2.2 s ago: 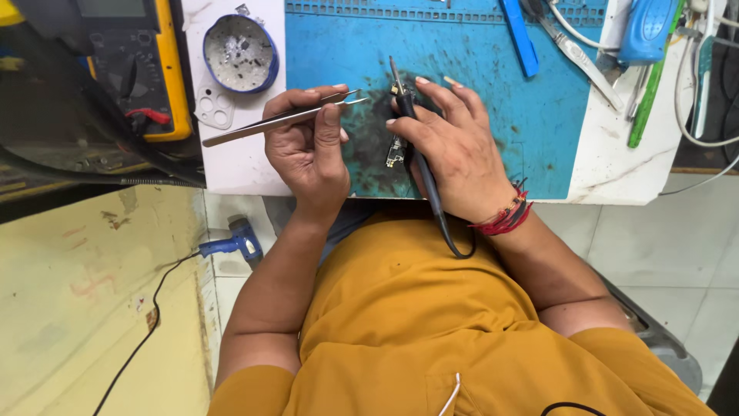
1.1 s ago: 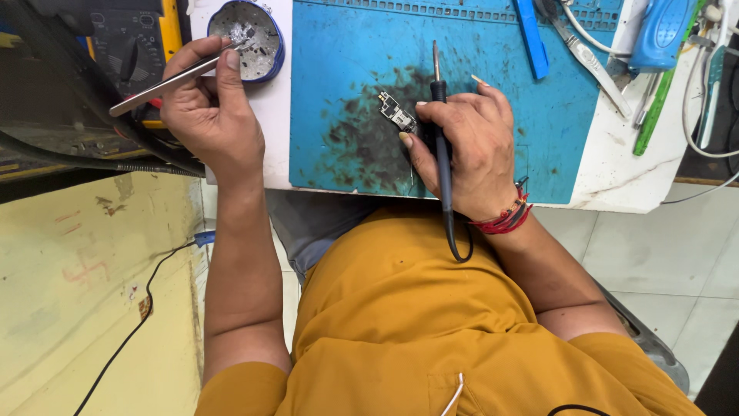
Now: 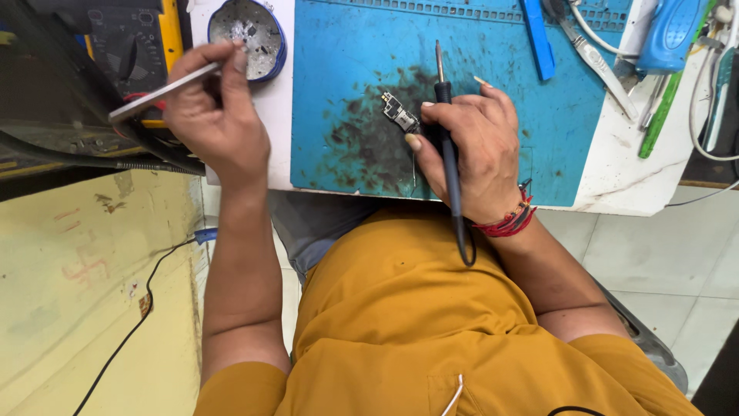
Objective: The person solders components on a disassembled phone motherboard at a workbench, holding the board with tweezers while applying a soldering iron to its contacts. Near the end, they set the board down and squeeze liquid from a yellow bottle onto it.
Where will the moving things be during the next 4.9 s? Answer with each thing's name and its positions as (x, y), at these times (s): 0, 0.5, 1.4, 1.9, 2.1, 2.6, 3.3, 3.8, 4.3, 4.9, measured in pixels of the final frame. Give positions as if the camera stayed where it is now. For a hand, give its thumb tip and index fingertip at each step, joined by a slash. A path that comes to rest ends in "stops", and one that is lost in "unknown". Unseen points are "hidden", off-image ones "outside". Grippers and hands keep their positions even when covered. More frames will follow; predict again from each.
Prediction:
metal tweezers: (178, 84) (353, 111) (376, 123) (371, 124) (370, 125) (367, 118) (369, 115) (370, 112) (360, 107) (357, 100)
soldering iron: (448, 148) (525, 170) (505, 196) (502, 196) (505, 196) (498, 199) (493, 200) (493, 198) (499, 191) (493, 147)
left hand: (239, 52)/(227, 44) (396, 122)/(391, 113) (410, 141)/(405, 133) (406, 143)/(402, 135) (408, 142)/(402, 134) (405, 136)/(400, 128) (407, 133)/(400, 124) (407, 132)/(400, 123) (402, 120)/(395, 109) (402, 112)/(394, 107)
right hand: (415, 138)/(431, 105) (485, 140)/(491, 122) (457, 162)/(465, 168) (456, 160)/(464, 167) (460, 160)/(467, 168) (453, 162)/(461, 168) (451, 162)/(459, 166) (450, 162)/(458, 167) (462, 151)/(464, 145) (460, 132)/(506, 89)

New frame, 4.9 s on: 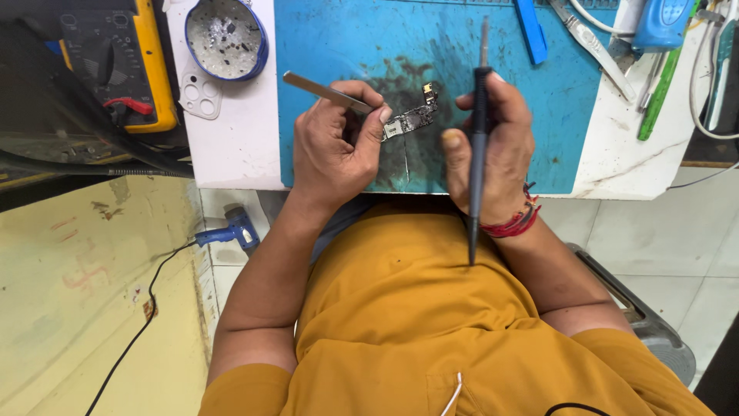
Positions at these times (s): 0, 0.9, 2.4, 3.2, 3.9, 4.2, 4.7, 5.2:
metal tweezers: (339, 98) (360, 113) (360, 112) (362, 111) (344, 100) (355, 101) (345, 96) (353, 102)
soldering iron: (479, 141) (483, 206) (478, 202) (485, 201) (497, 197) (494, 183) (490, 173) (514, 156)
phone motherboard: (405, 121) (408, 115) (408, 115) (410, 114) (408, 114) (409, 110) (406, 106) (415, 109)
left hand: (386, 108)/(377, 104) (398, 116)/(393, 107) (398, 115)/(391, 108) (400, 115)/(393, 108) (392, 105)/(382, 98) (398, 108)/(387, 103) (388, 99)/(380, 97) (401, 101)/(395, 91)
right hand: (445, 127)/(490, 80) (449, 166)/(457, 163) (442, 162)/(450, 159) (452, 158)/(458, 159) (463, 154)/(469, 158) (455, 145)/(463, 141) (448, 137)/(460, 125) (461, 129)/(479, 113)

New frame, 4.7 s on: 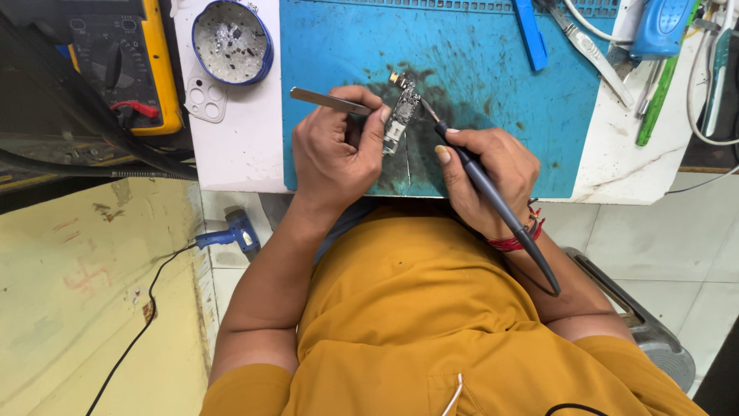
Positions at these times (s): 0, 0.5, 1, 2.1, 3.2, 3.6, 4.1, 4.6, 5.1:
metal tweezers: (342, 105) (349, 112) (358, 115) (354, 113) (353, 111) (354, 112) (353, 110) (355, 92) (355, 93)
soldering iron: (482, 181) (505, 165) (490, 169) (488, 168) (489, 172) (488, 171) (485, 166) (493, 178) (489, 176)
left hand: (383, 108)/(375, 106) (396, 111)/(390, 102) (398, 111)/(390, 104) (394, 106)/(388, 99) (395, 104)/(388, 100) (395, 104)/(387, 99) (394, 103)/(386, 98) (397, 93)/(393, 88) (398, 92)/(392, 87)
right hand: (442, 146)/(453, 134) (454, 138)/(472, 123) (443, 134)/(455, 129) (440, 131)/(451, 129) (444, 131)/(451, 131) (443, 131)/(451, 131) (445, 130)/(455, 126) (448, 134)/(458, 130) (444, 130)/(454, 128)

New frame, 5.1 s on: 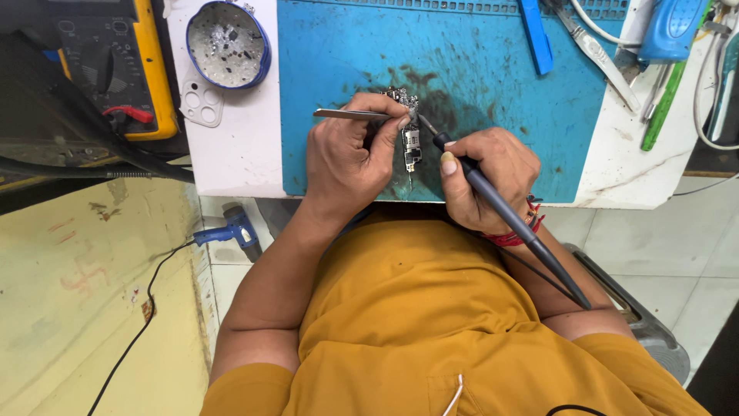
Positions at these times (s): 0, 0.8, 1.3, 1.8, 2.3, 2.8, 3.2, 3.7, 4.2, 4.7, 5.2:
soldering iron: (491, 196) (491, 197) (494, 199) (497, 197) (497, 197) (498, 194) (501, 193) (500, 194) (503, 183) (509, 181) (510, 183)
right hand: (448, 151)/(457, 149) (448, 152)/(458, 151) (451, 153)/(458, 152) (452, 155)/(461, 155) (452, 153)/(461, 153) (452, 150)/(461, 153) (456, 149)/(464, 153) (454, 147)/(462, 154) (466, 143)/(478, 134) (455, 143)/(469, 143) (457, 141)/(468, 146)

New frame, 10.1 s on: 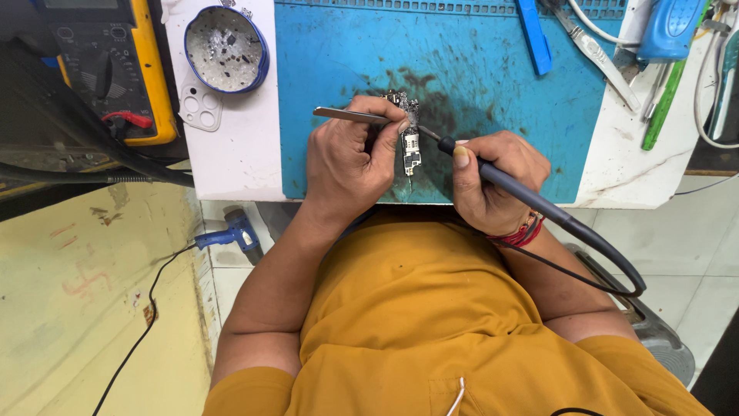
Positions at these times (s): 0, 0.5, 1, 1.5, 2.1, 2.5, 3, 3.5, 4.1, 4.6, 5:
metal tweezers: (363, 118) (361, 117) (362, 116) (361, 117) (362, 117) (362, 117) (361, 117) (360, 117) (356, 114) (308, 97) (323, 46)
soldering iron: (513, 187) (511, 187) (512, 186) (510, 188) (511, 189) (513, 187) (511, 187) (450, 157) (442, 151) (441, 117) (431, 78)
phone motherboard: (411, 132) (410, 131) (410, 130) (409, 131) (410, 130) (411, 131) (410, 131) (410, 134) (406, 134) (396, 92) (401, 57)
left hand: (403, 118)/(395, 114) (402, 118)/(394, 114) (402, 117)/(394, 112) (403, 118)/(395, 114) (403, 118)/(393, 114) (403, 118)/(396, 114) (403, 119)/(395, 115) (401, 120)/(393, 116) (398, 117)/(390, 110) (365, 94)/(354, 81) (378, 45)/(371, 33)
right hand: (456, 144)/(468, 151) (454, 143)/(465, 150) (458, 144)/(467, 151) (458, 143)/(466, 152) (457, 143)/(466, 153) (459, 142)/(468, 151) (460, 143)/(468, 152) (411, 159)/(435, 118) (407, 163)/(422, 116) (428, 115)/(419, 74) (438, 62)/(432, 31)

